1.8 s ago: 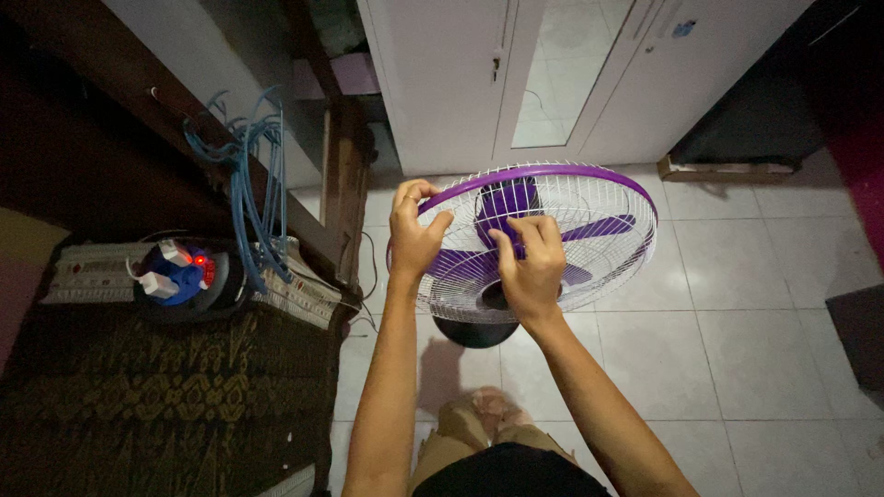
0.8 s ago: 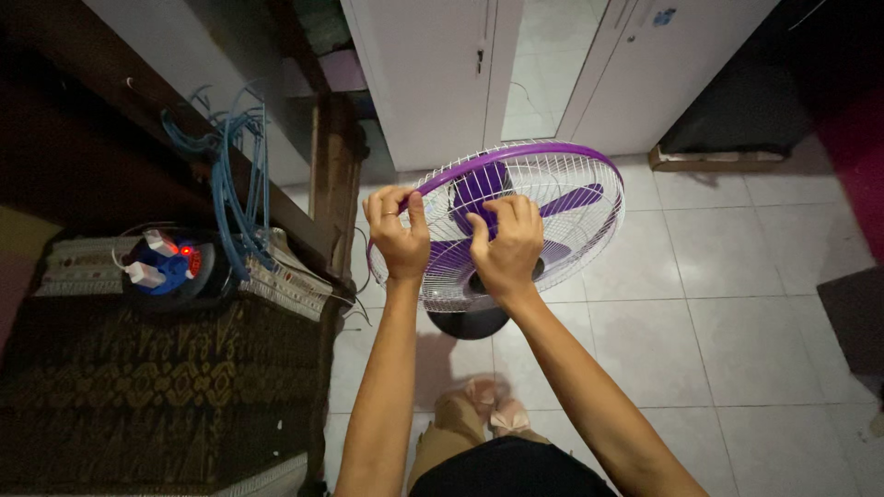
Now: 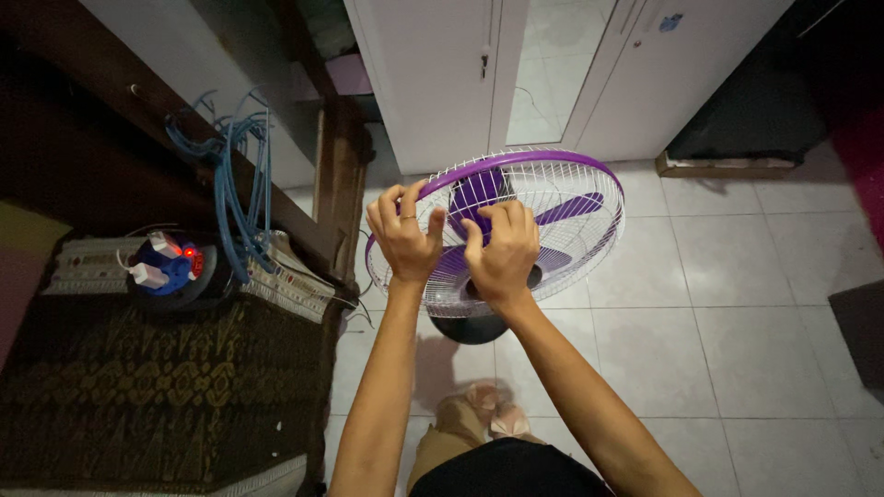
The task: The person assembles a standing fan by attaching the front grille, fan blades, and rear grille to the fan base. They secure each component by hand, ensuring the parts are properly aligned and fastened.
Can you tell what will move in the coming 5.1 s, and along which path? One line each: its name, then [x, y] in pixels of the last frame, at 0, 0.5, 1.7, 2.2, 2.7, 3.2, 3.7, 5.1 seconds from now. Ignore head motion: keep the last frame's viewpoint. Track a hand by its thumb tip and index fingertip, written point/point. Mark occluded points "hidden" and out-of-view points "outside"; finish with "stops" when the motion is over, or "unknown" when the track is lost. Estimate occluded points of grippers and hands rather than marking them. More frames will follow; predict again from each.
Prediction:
white wire front fan grille: [497, 237] [498, 241] [503, 236] [505, 239] [496, 238] [496, 242] [495, 242] [487, 275]
left hand: [445, 208]/[421, 186] [513, 176]/[484, 137] [522, 164]/[515, 157] [522, 166]/[511, 159] [470, 163]/[466, 157] [468, 158]/[466, 156] [469, 155]/[468, 158] [458, 150]/[454, 143]
right hand: [468, 223]/[482, 214] [479, 236]/[484, 215] [473, 231]/[484, 213] [474, 234]/[485, 221] [461, 219]/[477, 207] [460, 224]/[477, 212] [466, 224]/[480, 213] [510, 260]/[526, 246]

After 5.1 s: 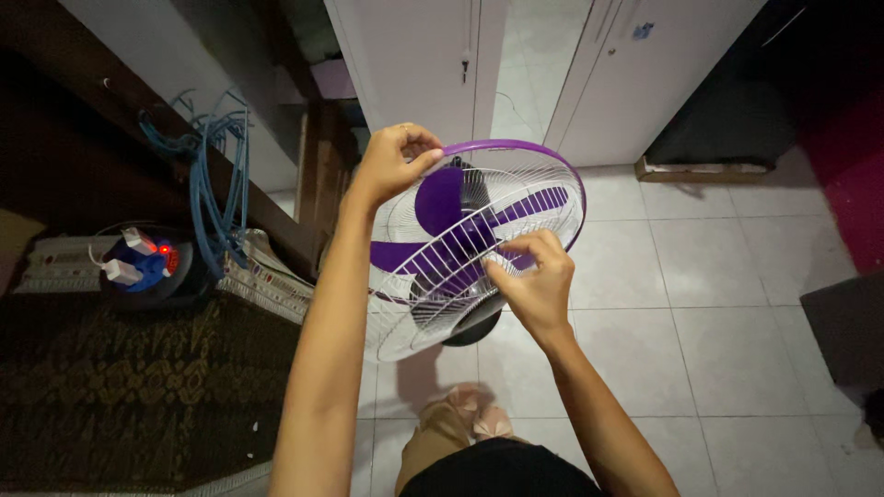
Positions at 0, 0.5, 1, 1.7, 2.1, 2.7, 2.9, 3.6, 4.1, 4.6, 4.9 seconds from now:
white wire front fan grille: [467, 276] [471, 302] [475, 321] [456, 386] [373, 447] [126, 462] [123, 433] [103, 378] [92, 408] stops
left hand: [440, 154]/[436, 148] [427, 140]/[425, 144] [380, 158]/[380, 145] [376, 469]/[395, 470] outside outside outside outside outside outside outside
right hand: [489, 261]/[504, 248] [494, 290]/[511, 278] [507, 304]/[523, 291] [484, 389]/[490, 363] [432, 444]/[437, 417] [328, 441]/[333, 405] [283, 407]/[290, 372] [246, 349]/[244, 310] [239, 345]/[228, 312] [235, 265]/[212, 285] [224, 263]/[218, 287]

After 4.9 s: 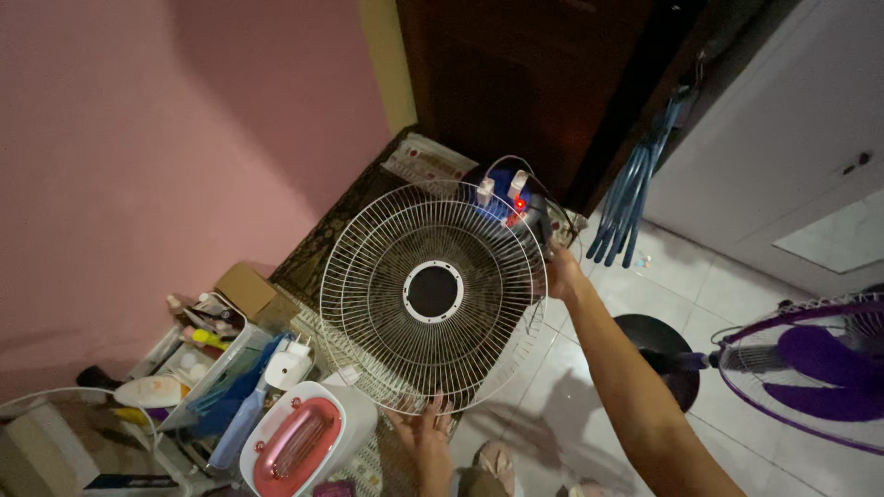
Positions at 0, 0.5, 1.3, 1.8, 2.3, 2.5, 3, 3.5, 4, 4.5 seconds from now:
white wire front fan grille: [434, 294] [436, 296] [422, 280] [410, 269] [413, 248] stops
purple fan blade: [851, 374] [851, 374] [851, 374] [851, 374] [851, 374] [851, 374] [851, 374] [851, 374] outside outside
left hand: [430, 409]/[386, 403] [431, 406]/[383, 405] [399, 383]/[395, 383] [417, 373]/[398, 366] [448, 369]/[431, 357] [474, 363]/[463, 353] [665, 381]/[669, 372] [825, 413]/[827, 404] [860, 379]/[832, 351] [874, 365]/[859, 353]
right hand: [550, 236]/[527, 250] [570, 240]/[543, 249] [515, 291]/[511, 295] [495, 295]/[491, 295] [496, 322]/[503, 304] [518, 335]/[520, 320] [715, 391]/[706, 375] outside outside outside

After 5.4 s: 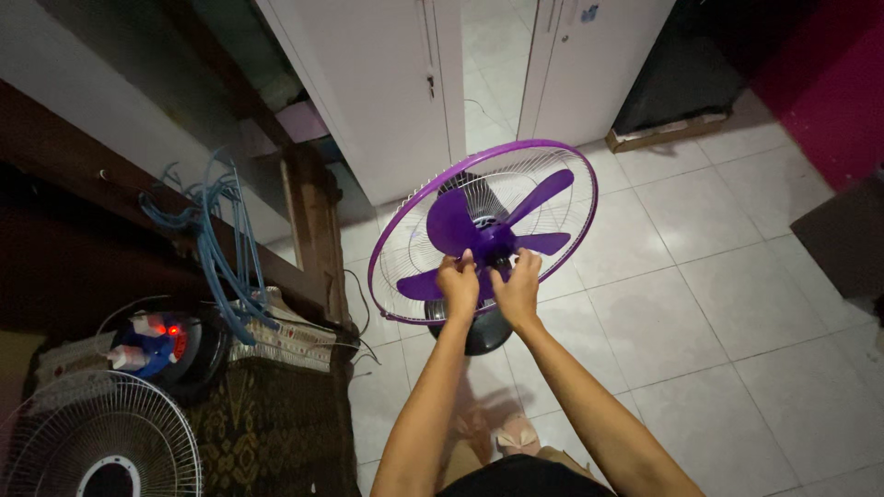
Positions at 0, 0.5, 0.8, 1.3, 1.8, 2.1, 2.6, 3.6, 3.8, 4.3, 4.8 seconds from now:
right hand: [493, 269]/[516, 249] [490, 255]/[509, 245] [490, 265]/[511, 245] [499, 252]/[507, 260] [491, 272]/[510, 252] [506, 247]/[502, 258] [503, 254]/[507, 261] [490, 263]/[508, 270] [497, 255]/[504, 271] [501, 255]/[503, 269] [497, 255]/[511, 260]

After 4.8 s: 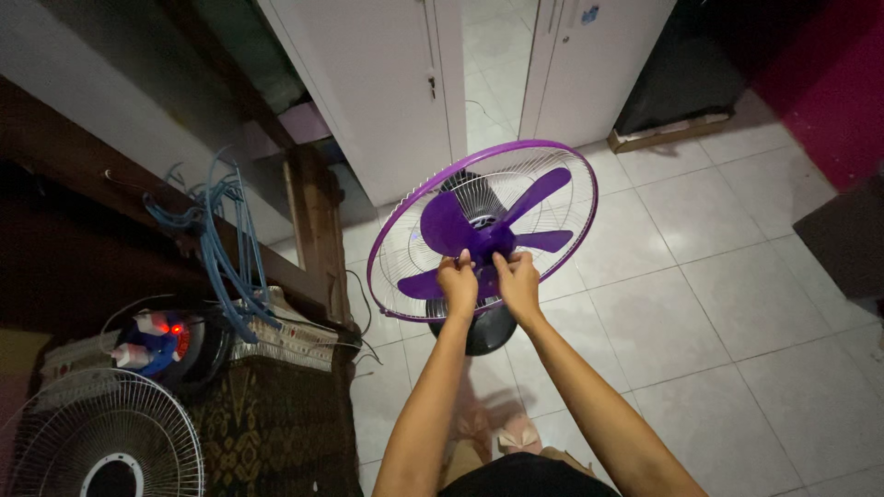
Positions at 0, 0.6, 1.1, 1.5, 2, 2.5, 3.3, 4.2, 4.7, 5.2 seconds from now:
purple fan blade: [492, 242] [490, 241] [490, 241] [489, 243] [489, 241] [484, 241] [512, 237] stops
black blade lock cap: [497, 257] [494, 257] [496, 258] [496, 259] [498, 260] [499, 267] [406, 352] outside outside outside
left hand: [466, 252]/[465, 259] [464, 251]/[463, 259] [465, 252]/[463, 262] [463, 251]/[462, 261] [465, 252]/[464, 263] [461, 254]/[460, 260] [395, 353]/[398, 342] outside outside outside
right hand: [495, 255]/[509, 259] [499, 253]/[501, 274] [494, 256]/[505, 276] [494, 257]/[501, 272] [508, 252]/[492, 276] [506, 256]/[496, 274] [422, 324]/[410, 345] outside outside outside

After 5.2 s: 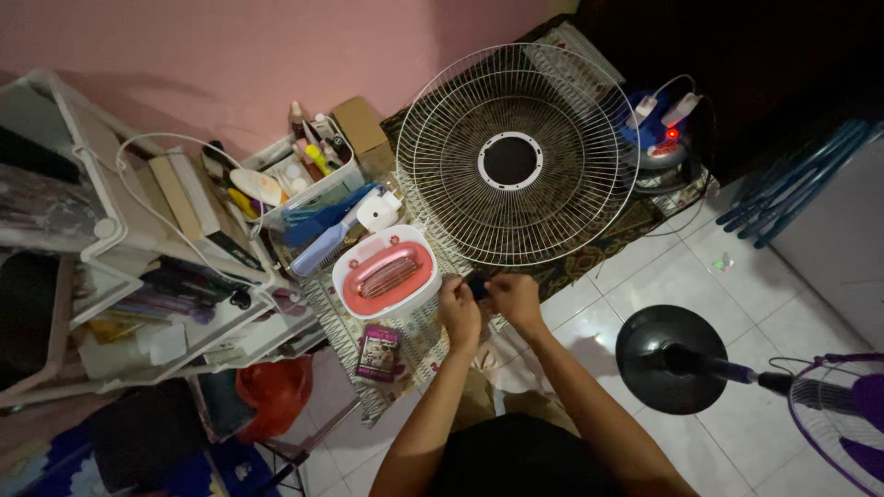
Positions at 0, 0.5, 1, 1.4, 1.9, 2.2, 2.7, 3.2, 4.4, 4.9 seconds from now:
purple fan blade: [866, 463] [866, 463] [866, 463] [866, 463] [866, 463] [876, 398] [873, 403] [869, 407] [848, 427] [823, 443]
left hand: [464, 283]/[462, 279] [475, 292]/[457, 281] [635, 342]/[627, 327] [832, 440]/[830, 426] outside outside outside outside outside outside
right hand: [487, 283]/[492, 284] [497, 294]/[501, 284] [632, 333]/[622, 330] [842, 454]/[828, 446] outside outside outside outside outside outside

